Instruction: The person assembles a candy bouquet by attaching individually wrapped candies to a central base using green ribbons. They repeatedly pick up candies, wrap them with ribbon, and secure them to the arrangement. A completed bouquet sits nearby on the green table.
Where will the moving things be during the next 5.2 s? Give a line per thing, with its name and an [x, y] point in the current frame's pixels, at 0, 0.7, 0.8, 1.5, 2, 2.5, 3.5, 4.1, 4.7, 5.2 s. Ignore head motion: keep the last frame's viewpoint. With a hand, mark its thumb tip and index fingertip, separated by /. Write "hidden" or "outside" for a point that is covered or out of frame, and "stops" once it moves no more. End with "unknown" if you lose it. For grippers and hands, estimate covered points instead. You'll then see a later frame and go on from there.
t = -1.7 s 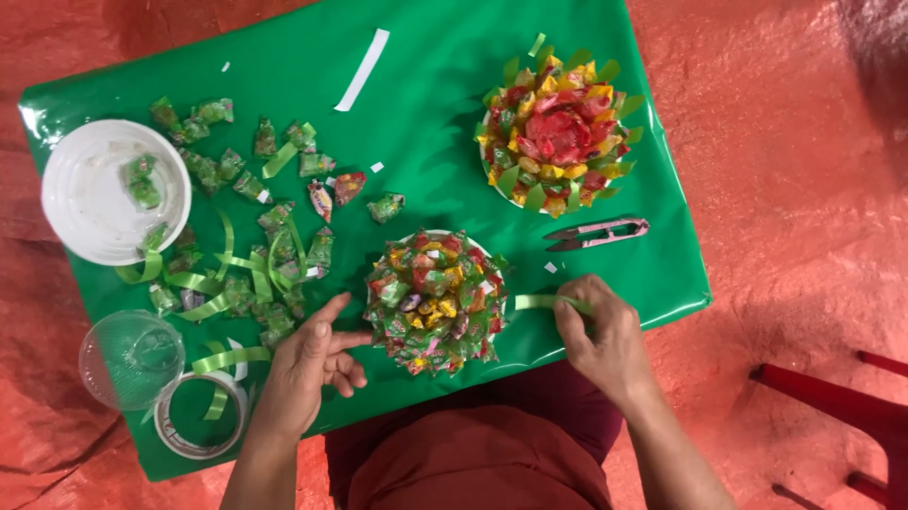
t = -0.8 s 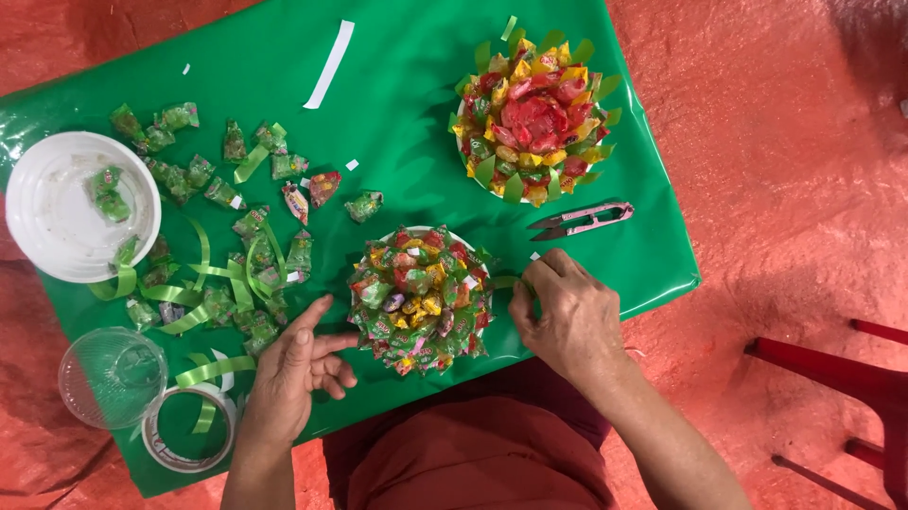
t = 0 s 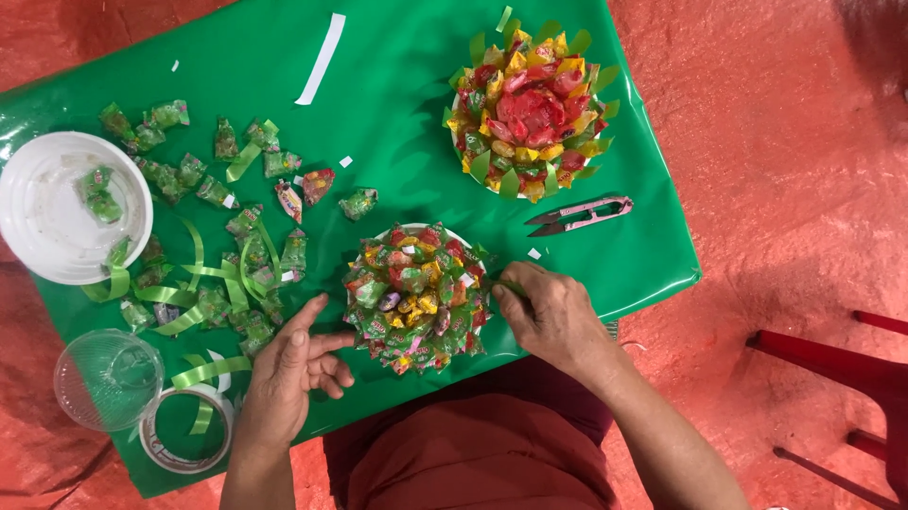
short green ribbon strip: [244, 160] [244, 160] [244, 160] [244, 160] [244, 160] [259, 147] [193, 183] [394, 377] [514, 406] [560, 326]
left hand: [297, 333]/[319, 299] [299, 334]/[320, 297] [298, 336]/[319, 298] [306, 315]/[311, 269] [302, 385]/[298, 336] [255, 163]/[243, 152] [176, 188]/[195, 193] [357, 388]/[389, 334] [515, 415]/[497, 383] [370, 329]/[384, 290]
right hand: [497, 289]/[499, 300] [510, 304]/[523, 308] [521, 308]/[525, 318] [508, 333]/[508, 274] [499, 302]/[494, 236] [567, 337]/[560, 290] [572, 333]/[553, 307] [426, 366]/[412, 344] [535, 403]/[536, 400] [596, 319]/[575, 316]

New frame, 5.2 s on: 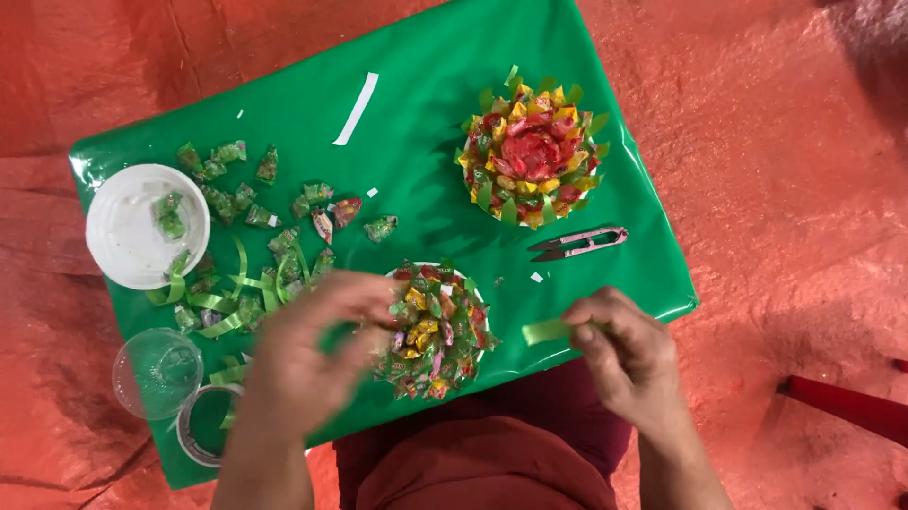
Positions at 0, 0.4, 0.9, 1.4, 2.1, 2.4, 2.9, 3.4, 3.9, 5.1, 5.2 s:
short green ribbon strip: [548, 331] [509, 296] [501, 303] [513, 296] [521, 296] [524, 295] [530, 295] [519, 286] stops
left hand: [382, 326]/[395, 292] [307, 331]/[307, 307] [309, 334]/[307, 310] [484, 341]/[484, 353] [493, 303]/[487, 331] [494, 305]/[488, 328] [493, 306]/[488, 324] [493, 308]/[487, 327] [489, 306]/[485, 327] [483, 312]/[476, 330] [483, 311]/[476, 330]
right hand: [581, 327]/[564, 325] [525, 295]/[517, 290] [517, 301]/[504, 298] [529, 300]/[520, 294] [529, 306]/[518, 296] [524, 303]/[512, 295] [519, 308]/[508, 291] [512, 317]/[503, 272] [520, 315]/[509, 273] [514, 314]/[502, 270] [512, 314]/[498, 272]

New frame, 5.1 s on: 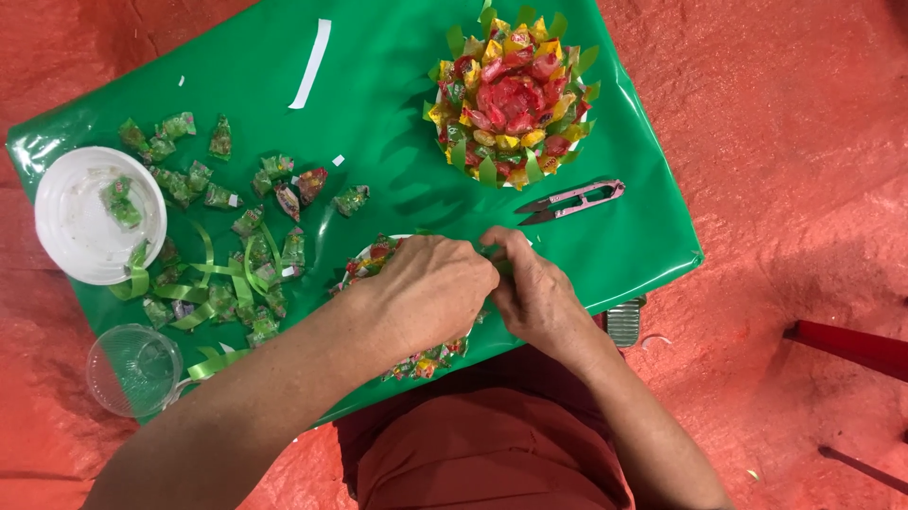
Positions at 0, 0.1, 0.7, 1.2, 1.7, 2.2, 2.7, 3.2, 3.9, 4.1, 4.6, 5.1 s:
green, red and yellow candy bouquet: [409, 306] [409, 306] [409, 306] [409, 306] [409, 306] [409, 306] [403, 307] [400, 311] [380, 319] [380, 319] [391, 315] [404, 312]
short green ribbon strip: [495, 255] [495, 256] hidden hidden [476, 277] [476, 277] [476, 277] hidden hidden hidden hidden hidden
left hand: [462, 286]/[456, 305] [462, 286]/[456, 305] [463, 281]/[475, 259] [457, 284]/[473, 273] [255, 280]/[258, 265] [296, 284]/[312, 244] [297, 285]/[316, 244] [305, 323]/[314, 280] [282, 306]/[285, 252] [289, 301]/[292, 250] [283, 303]/[288, 256] [293, 335]/[293, 280]
right hand: [498, 285]/[481, 239] [495, 285]/[477, 241] [491, 285]/[471, 224] [493, 293]/[480, 216] [523, 286]/[514, 280] [516, 296]/[509, 270] [505, 360]/[517, 291] [501, 327]/[516, 254] [447, 263]/[443, 195] [434, 254]/[427, 185] [434, 267]/[423, 194] [431, 269]/[422, 199]

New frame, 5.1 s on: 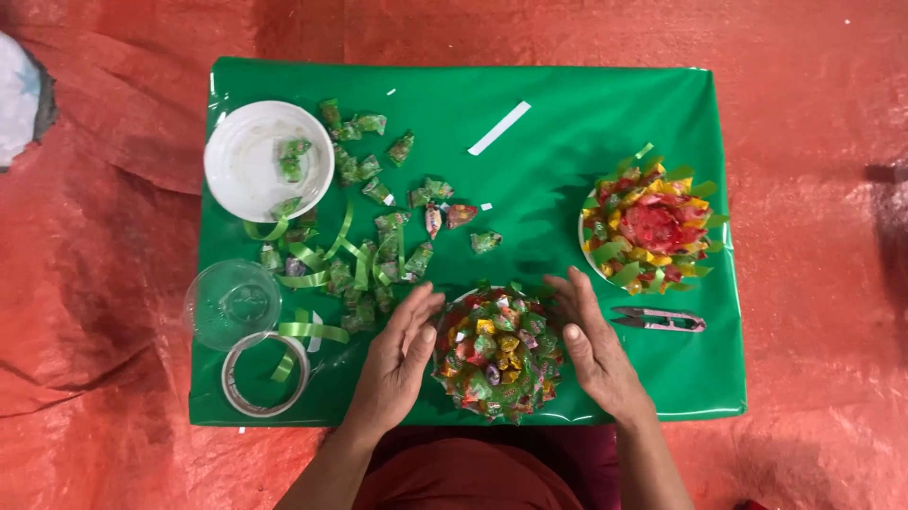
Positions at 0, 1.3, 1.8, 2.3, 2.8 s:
curled green ribbon strip: [268, 232] [268, 232] [279, 226] [224, 248] [384, 403]
left hand: [430, 335]/[429, 286] [317, 249]/[325, 245] [280, 240]/[265, 225] [218, 242]/[222, 249] [385, 375]/[412, 347]
right hand: [569, 329]/[573, 269] [640, 375]/[640, 348] [639, 372]/[637, 345] [639, 369]/[636, 345] [634, 420]/[614, 404]

